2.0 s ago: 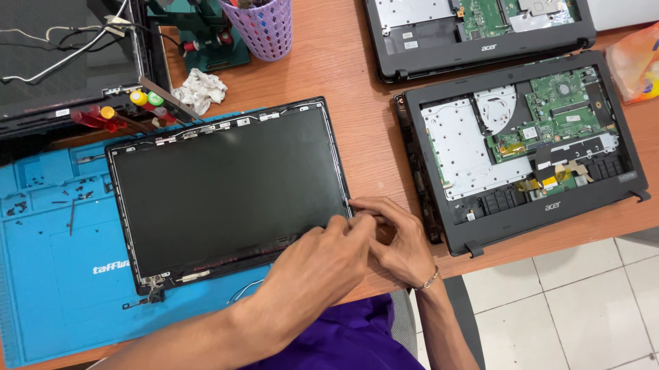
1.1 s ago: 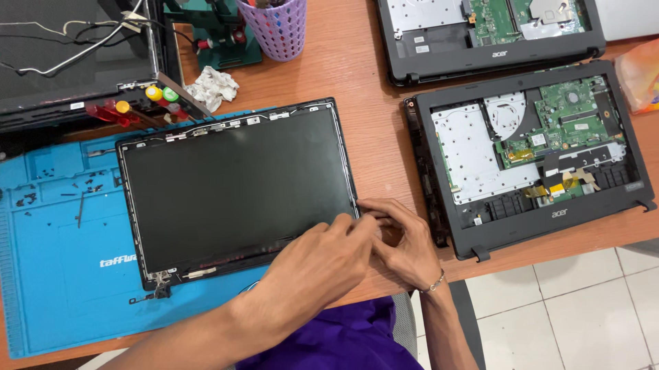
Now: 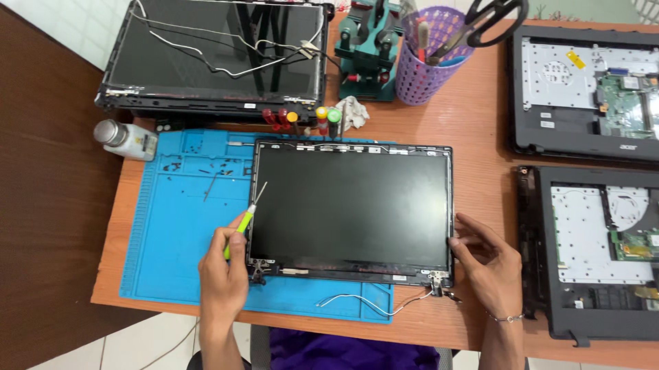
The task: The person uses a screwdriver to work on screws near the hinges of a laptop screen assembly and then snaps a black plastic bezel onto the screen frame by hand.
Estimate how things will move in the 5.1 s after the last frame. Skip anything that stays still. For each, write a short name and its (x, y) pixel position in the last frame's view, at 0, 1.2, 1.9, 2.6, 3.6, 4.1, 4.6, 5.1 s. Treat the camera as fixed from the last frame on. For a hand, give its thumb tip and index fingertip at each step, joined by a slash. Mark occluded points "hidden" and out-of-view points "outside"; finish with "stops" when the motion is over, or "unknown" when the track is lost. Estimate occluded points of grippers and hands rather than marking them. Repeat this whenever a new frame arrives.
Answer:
lime green screwdriver: (244, 223) (215, 241) stops
left hand: (236, 233)/(243, 235) (210, 250)/(204, 245) (231, 275)/(227, 263) (246, 281)/(246, 274) (251, 279)/(250, 272) (250, 281)/(250, 274) (251, 280)/(250, 273) (253, 268)/(255, 263)
right hand: (452, 243)/(460, 217) (456, 240)/(463, 221) (470, 251)/(473, 238) (457, 305)/(455, 294) (454, 309)/(453, 295) (450, 305)/(452, 291) (452, 305)/(453, 292) (485, 308)/(472, 275)

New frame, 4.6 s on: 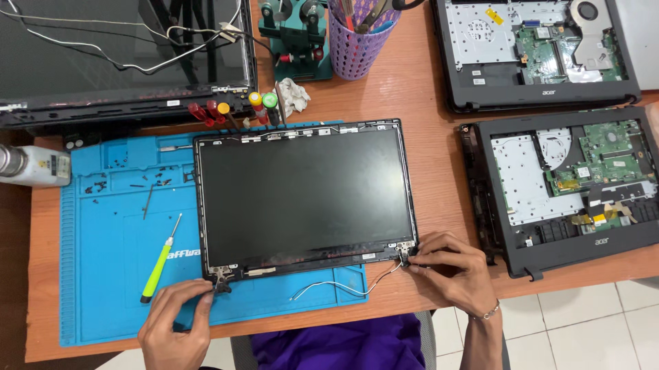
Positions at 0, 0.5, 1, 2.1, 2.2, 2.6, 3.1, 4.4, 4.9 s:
black plastic Acer screen bezel: (577, 187) (577, 187) (577, 187) (591, 175) (587, 176) (585, 178) (593, 176) (416, 184) (387, 201)
left hand: (207, 294)/(205, 287) (205, 282)/(206, 276) (282, 243)/(281, 243) (515, 210)/(499, 203) (519, 207)/(502, 205) (528, 206)/(504, 213) (531, 200)/(508, 210) (290, 223)/(271, 205) (251, 250)/(239, 234)
right hand: (414, 270)/(413, 258) (443, 267)/(427, 238) (445, 237)/(441, 235) outside outside outside outside (535, 225)/(534, 214) (508, 250)/(513, 235)

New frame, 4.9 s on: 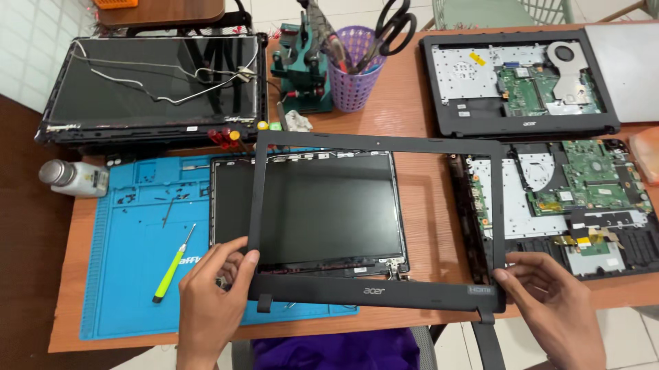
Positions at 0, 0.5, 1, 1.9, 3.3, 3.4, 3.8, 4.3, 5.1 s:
laptop screen assembly: (309, 213) (309, 213) (309, 213) (309, 213) (309, 213) (309, 213) (319, 210) (329, 217) (322, 218)
black plastic Acer screen bezel: (378, 218) (327, 224) (304, 223) (303, 216) (304, 215) (305, 215) (307, 214) (316, 220) (306, 219)
left hand: (253, 255)/(244, 240) (212, 268)/(204, 256) (202, 261)/(199, 251) (209, 268)/(203, 256) (206, 262)/(197, 246) (210, 261)/(201, 247) (212, 259)/(205, 244) (219, 264)/(214, 247) (215, 248)/(214, 237)
right hand: (501, 274)/(508, 260) (446, 261)/(452, 254) (412, 249)/(416, 245) (415, 253)/(414, 223) (408, 258)/(408, 236) (409, 254)/(412, 235) (413, 248)/(418, 233) (425, 254)/(428, 240) (261, 326)/(266, 286)

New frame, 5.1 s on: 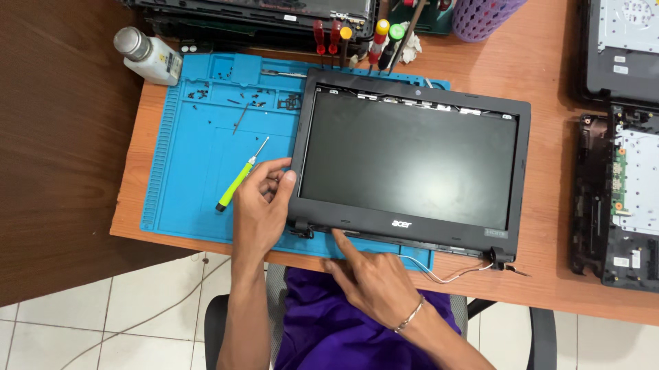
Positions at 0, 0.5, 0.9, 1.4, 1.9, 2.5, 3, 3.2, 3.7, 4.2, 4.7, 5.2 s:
left hand: (292, 175)/(290, 163) (289, 171)/(287, 160) (288, 167)/(286, 157) (288, 166)/(286, 158) (290, 167)/(287, 159) (291, 173)/(286, 166) (294, 179)/(289, 171) (298, 185)/(290, 173) (300, 185)/(292, 176) (302, 191)/(294, 183) (302, 194)/(293, 182) (301, 205)/(292, 193)
right hand: (329, 268)/(338, 227) (321, 265)/(321, 232) (318, 275)/(327, 222) (316, 273)/(311, 224) (314, 270)/(309, 242) (314, 288)/(301, 245) (323, 271)/(315, 252) (325, 268)/(317, 250) (362, 243)/(362, 227) (363, 238)/(363, 206) (358, 242)/(356, 214) (359, 244)/(356, 216)

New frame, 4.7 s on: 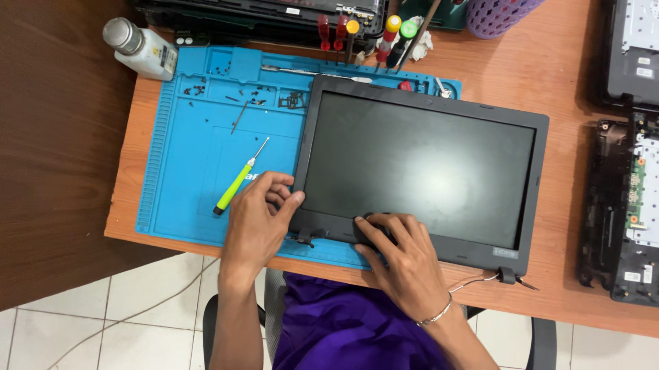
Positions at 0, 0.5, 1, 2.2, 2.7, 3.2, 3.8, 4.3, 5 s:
left hand: (302, 195)/(293, 183) (301, 207)/(291, 194) (304, 171)/(295, 157) (318, 122)/(314, 127) (315, 114)/(320, 119) (306, 82)/(309, 97) (341, 78)/(331, 78) (431, 85)/(423, 82) (492, 89)/(467, 94)
right hand: (360, 248)/(359, 218) (361, 250)/(359, 221) (391, 249)/(392, 218) (552, 161)/(541, 158) (560, 139)/(539, 140) (579, 116)/(547, 116) (586, 104)/(552, 119) (569, 107)/(550, 110) (568, 108)/(551, 113)

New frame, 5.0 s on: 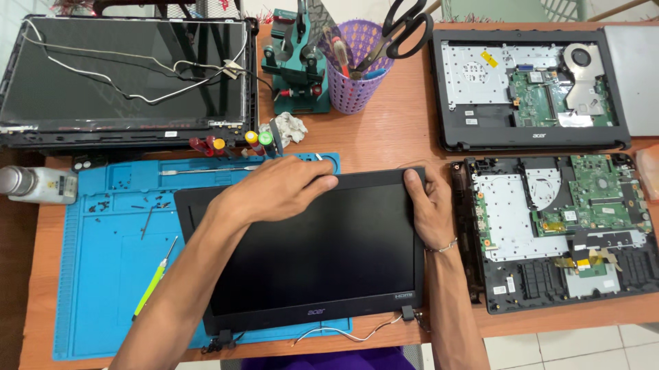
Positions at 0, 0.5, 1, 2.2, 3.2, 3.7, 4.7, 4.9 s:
left hand: (334, 182)/(321, 184) (365, 188)/(354, 180) (383, 180)/(363, 185) (418, 169)/(398, 175) (396, 175)/(377, 181) (376, 175)/(358, 182) (329, 195)/(321, 180) (330, 194)/(321, 183)
right hand: (407, 174)/(400, 177) (407, 175)/(397, 179) (407, 174)/(400, 180) (419, 176)/(400, 177) (417, 177)/(400, 183) (418, 176)/(406, 190) (422, 177)/(408, 185) (422, 177)/(408, 181)

